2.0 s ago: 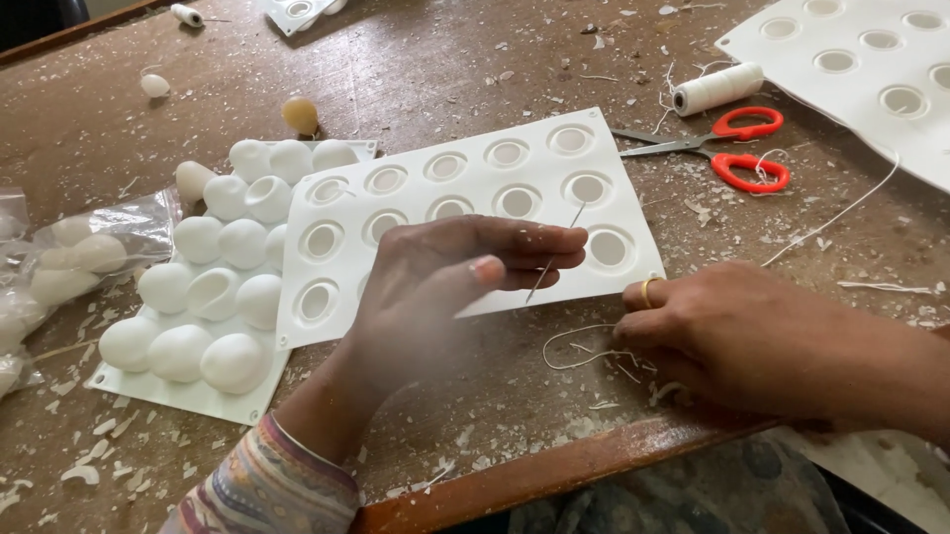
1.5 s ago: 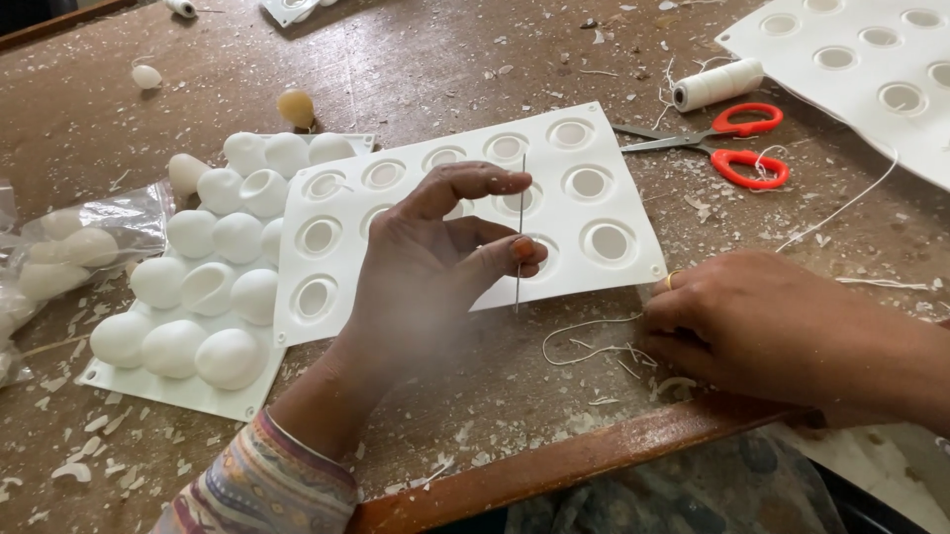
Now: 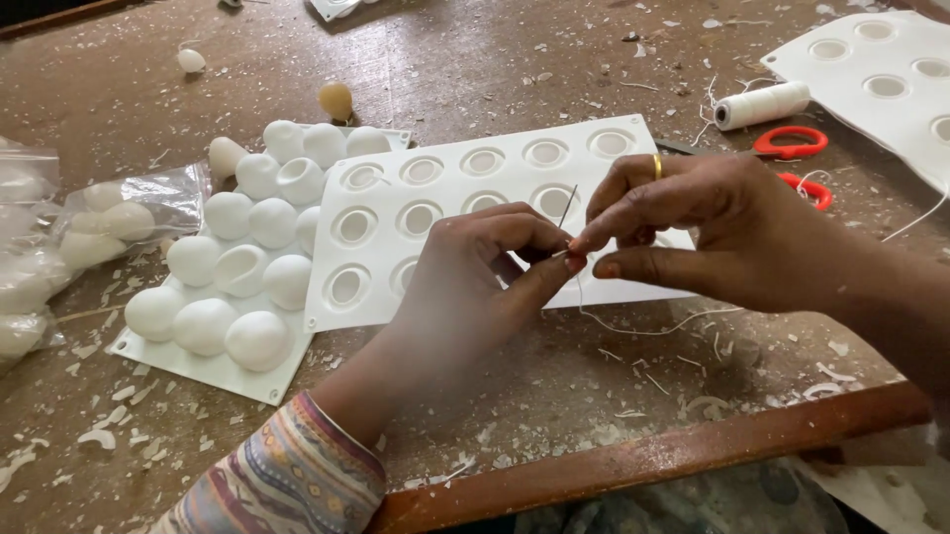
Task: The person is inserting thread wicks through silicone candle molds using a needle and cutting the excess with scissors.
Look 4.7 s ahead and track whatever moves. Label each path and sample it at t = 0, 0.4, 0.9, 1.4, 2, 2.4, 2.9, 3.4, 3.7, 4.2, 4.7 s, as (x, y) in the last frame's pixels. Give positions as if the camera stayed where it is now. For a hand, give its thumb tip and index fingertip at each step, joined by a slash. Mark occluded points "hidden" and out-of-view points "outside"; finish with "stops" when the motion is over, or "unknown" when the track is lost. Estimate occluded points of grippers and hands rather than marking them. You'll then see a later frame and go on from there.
long metal needle: (561, 230) (536, 232) (509, 236) (522, 226) (529, 234) (532, 238) (533, 242) (534, 243) (534, 244) (514, 231) (511, 242)
length of white wick thread: (631, 329) (634, 324) (632, 309) (644, 307) (637, 314) stops
left hand: (575, 262)/(573, 256) (556, 236)/(561, 224) (541, 237)/(536, 238) (535, 230)/(540, 242) (533, 231)/(524, 173) (535, 235)/(544, 206) (537, 238)/(546, 208) (540, 239)/(546, 209) (540, 240)/(547, 209) (524, 221)/(530, 189) (525, 218)/(529, 224)
right hand: (610, 280)/(576, 254) (557, 220)/(549, 212) (542, 231)/(540, 214) (555, 229)/(549, 215) (569, 187)/(574, 182) (564, 192)/(575, 186) (562, 194)/(573, 191) (563, 197)/(571, 193) (563, 193)/(571, 192) (555, 210)/(561, 198) (547, 228)/(536, 203)

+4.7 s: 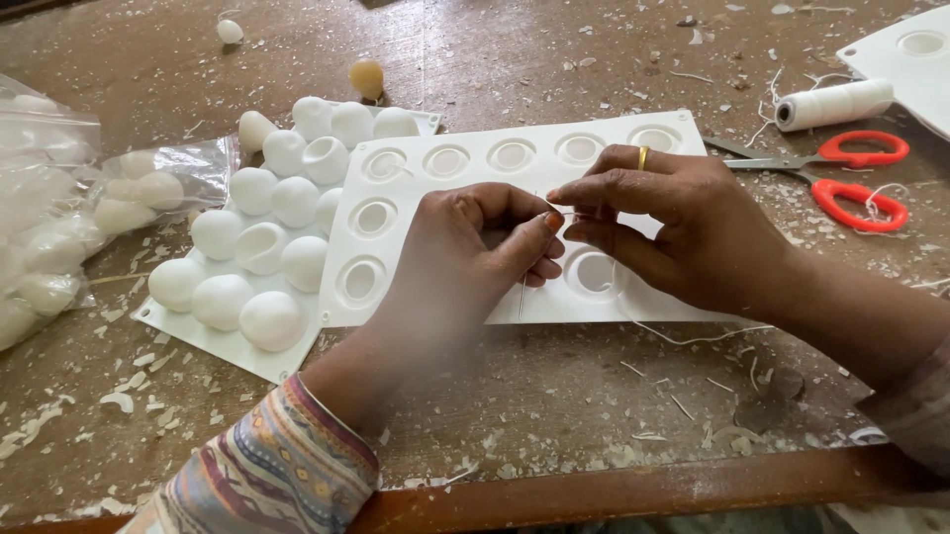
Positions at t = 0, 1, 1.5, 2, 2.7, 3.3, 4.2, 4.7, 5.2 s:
long metal needle: (534, 245) (544, 253) (543, 254) (543, 254) (544, 256) (542, 258) (546, 262) (543, 224) (535, 211)
left hand: (550, 221)/(556, 227) (555, 238)/(545, 214) (556, 239)/(547, 218) (558, 239)/(550, 220) (559, 242)/(550, 219) (560, 239)/(549, 222) (566, 244)/(558, 223) (544, 235)/(574, 204) (526, 214)/(557, 199)
right hand: (575, 233)/(564, 205) (585, 206)/(601, 194) (582, 205)/(599, 191) (581, 206)/(598, 190) (578, 210)/(593, 195) (594, 209)/(580, 152) (612, 216)/(597, 211) (636, 219)/(615, 222) (632, 175)/(616, 198)

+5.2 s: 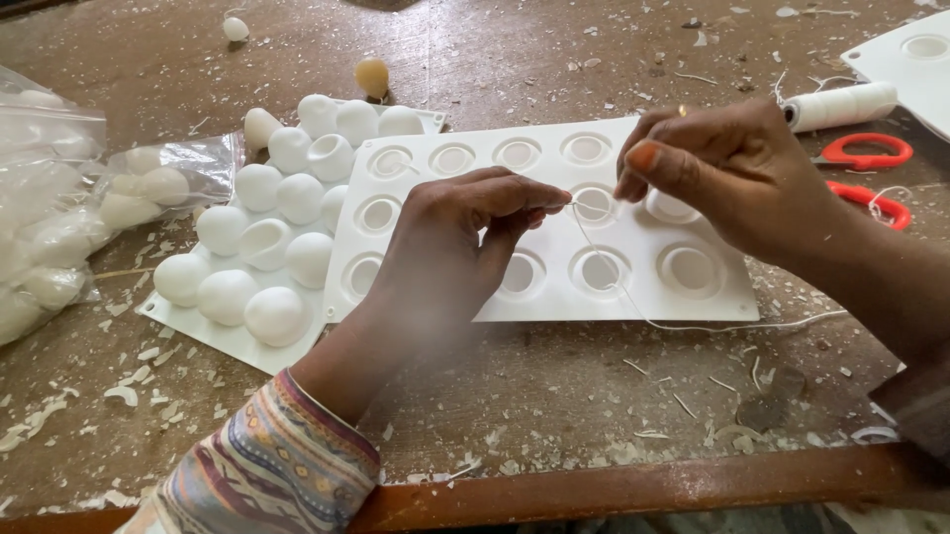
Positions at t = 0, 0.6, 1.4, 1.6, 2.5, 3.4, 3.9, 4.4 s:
white silicone candle mold: (527, 230) (527, 230) (527, 230) (529, 212) (507, 152) (482, 153) stops
long metal needle: (542, 211) (577, 215) hidden hidden (602, 155) (616, 160) (623, 183) (615, 180)
length of white wick thread: (661, 326) (684, 331) (807, 305) (849, 293) (787, 290) (752, 288) (740, 288) (730, 283)
left hand: (533, 214)/(565, 199) (561, 214)/(561, 188) (640, 321)/(659, 264) (633, 333)/(660, 281) (441, 148)/(472, 142) (470, 163)/(490, 161) (466, 167)/(488, 166) (466, 170)/(488, 170)
right hand: (639, 177)/(623, 199) (602, 221)/(590, 213) (892, 64)/(844, 75) (855, 50)/(812, 65) (707, 179)/(677, 187) (712, 182)/(683, 173) (706, 210)/(678, 192) (701, 216)/(674, 188)

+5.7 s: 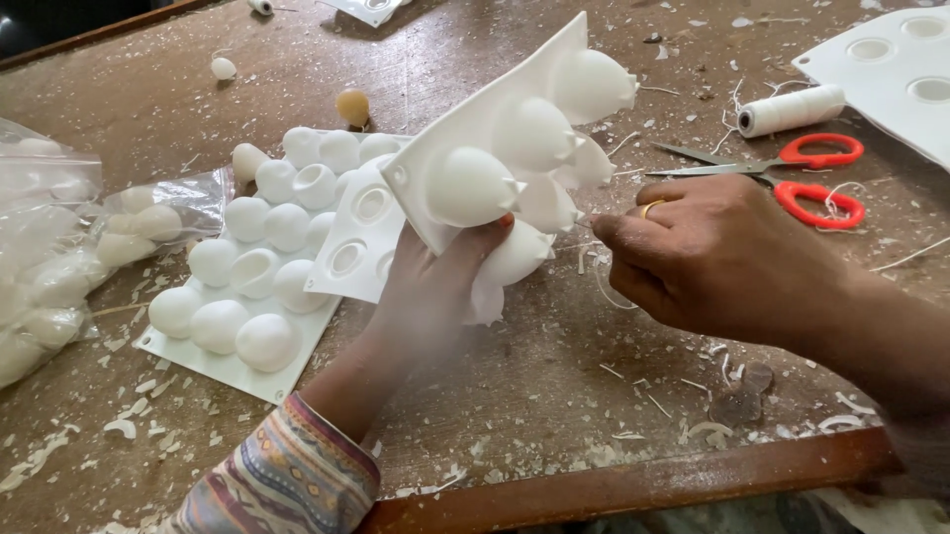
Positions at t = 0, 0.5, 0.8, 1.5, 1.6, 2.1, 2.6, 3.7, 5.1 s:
white silicone candle mold: (482, 171) (491, 174) (501, 199) (511, 220) (510, 217) (495, 199) (493, 197) (539, 236) (478, 148)
long metal needle: (583, 218) (580, 217) (578, 216) (574, 215) (573, 217) (557, 213) (564, 189) (633, 167) (644, 247)
length of white wick thread: (616, 301) (683, 290) (683, 290) (742, 293) (741, 294) (700, 287) (680, 286) (761, 301) (744, 255)
left hand: (499, 219)/(506, 201) (483, 209)/(499, 201) (524, 264)/(556, 207) (569, 291)/(597, 247) (569, 297)/(594, 248) (522, 300)/(550, 233) (516, 277)/(554, 222) (537, 335)/(596, 317) (431, 172)/(452, 155)
right hand: (614, 258)/(608, 239) (652, 209)/(655, 199) (757, 71)/(709, 65) (598, 212)/(582, 204) (599, 214)/(581, 203) (579, 190)/(581, 196) (573, 166)/(573, 173) (643, 101)/(634, 111) (836, 203)/(811, 155)

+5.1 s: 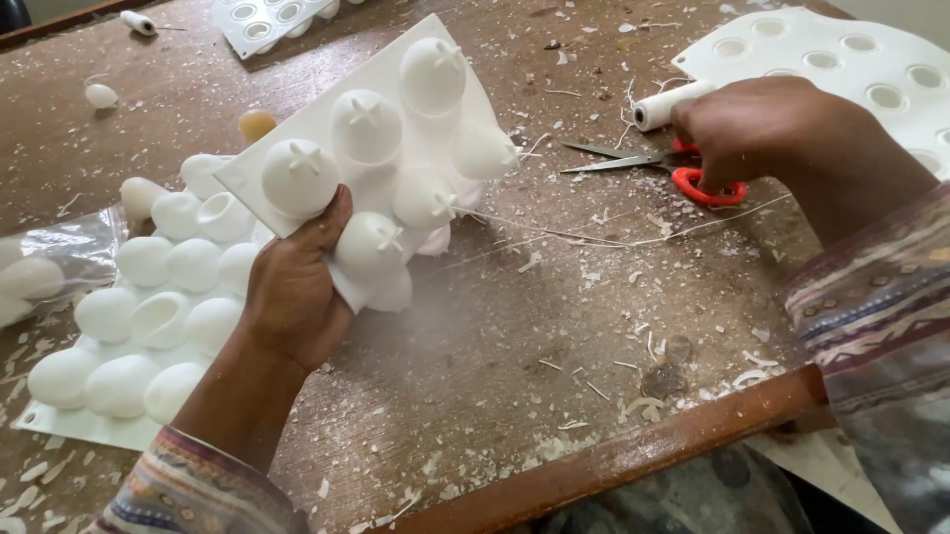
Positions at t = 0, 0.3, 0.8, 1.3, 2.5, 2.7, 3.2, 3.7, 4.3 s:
white silicone candle mold: (386, 163) (379, 170) (384, 154) (415, 174) (418, 191) (420, 190) (381, 155) (412, 174) (420, 186)
red-handled scissors: (671, 162) (643, 153) (641, 125) (626, 214) (583, 244) (581, 241) (636, 134) (633, 126) (609, 150)
large white thread spool: (671, 105) (671, 105) (671, 105) (671, 105) (671, 105) (671, 105) (671, 105) (660, 97) (652, 91)
left hand: (337, 192)/(360, 172) (334, 187)/(362, 168) (333, 198)/(340, 170) (392, 214)/(399, 203) (404, 235)/(410, 189) (397, 235)/(403, 197) (348, 206)/(356, 186) (384, 222)/(390, 194) (395, 226)/(408, 200)
right hand: (717, 186)/(692, 145) (663, 177)/(673, 124) (661, 169)/(652, 109) (668, 239)/(632, 194) (623, 258)/(573, 229) (621, 252)/(581, 231) (651, 194)/(654, 90) (649, 133)/(664, 106) (625, 139)/(633, 125)

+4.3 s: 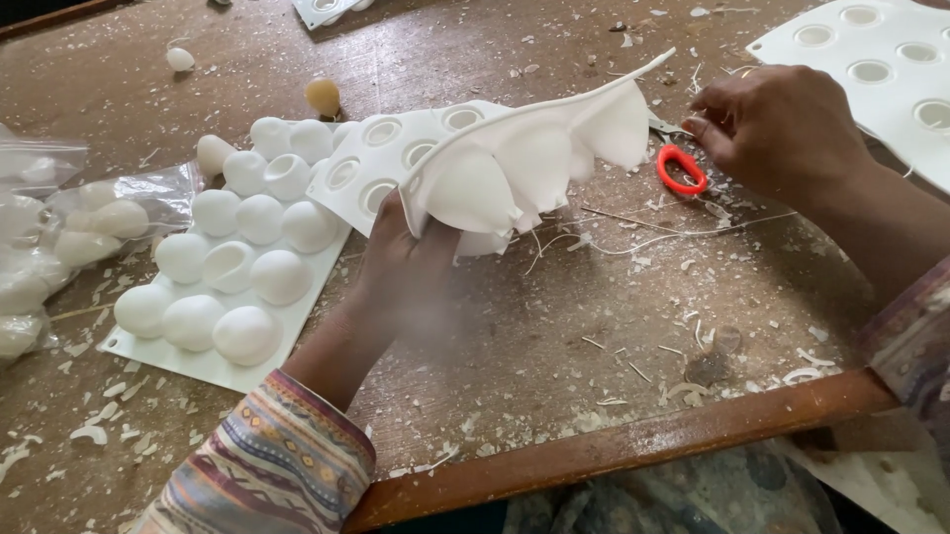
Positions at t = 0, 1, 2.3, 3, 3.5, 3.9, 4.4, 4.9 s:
white silicone candle mold: (482, 163) (471, 242) (477, 281) (477, 281) (448, 308) (453, 308) (458, 305) (450, 316)
long metal needle: (629, 220) (627, 221) (506, 195) (524, 165) (508, 135) (499, 143) (493, 123) (478, 219)
length of white wick thread: (668, 236) (668, 236) (668, 236) (668, 236) (594, 244) (545, 249) (616, 241) (560, 220)
large white thread spool: (741, 76) (759, 94) stops
left hand: (459, 198)/(471, 175) (426, 344)/(489, 283) (513, 251)/(510, 223) (493, 221)/(491, 219) (467, 199)/(472, 200) (462, 196)/(471, 199) (471, 197)/(482, 183) (504, 224)/(525, 205)
right hand: (694, 132)/(703, 119) (622, 231)/(632, 221) (533, 229)/(516, 208) (556, 154)/(548, 146) (535, 273)/(517, 270) (552, 254)/(534, 246) (563, 220)/(562, 214) (554, 216)/(552, 217)

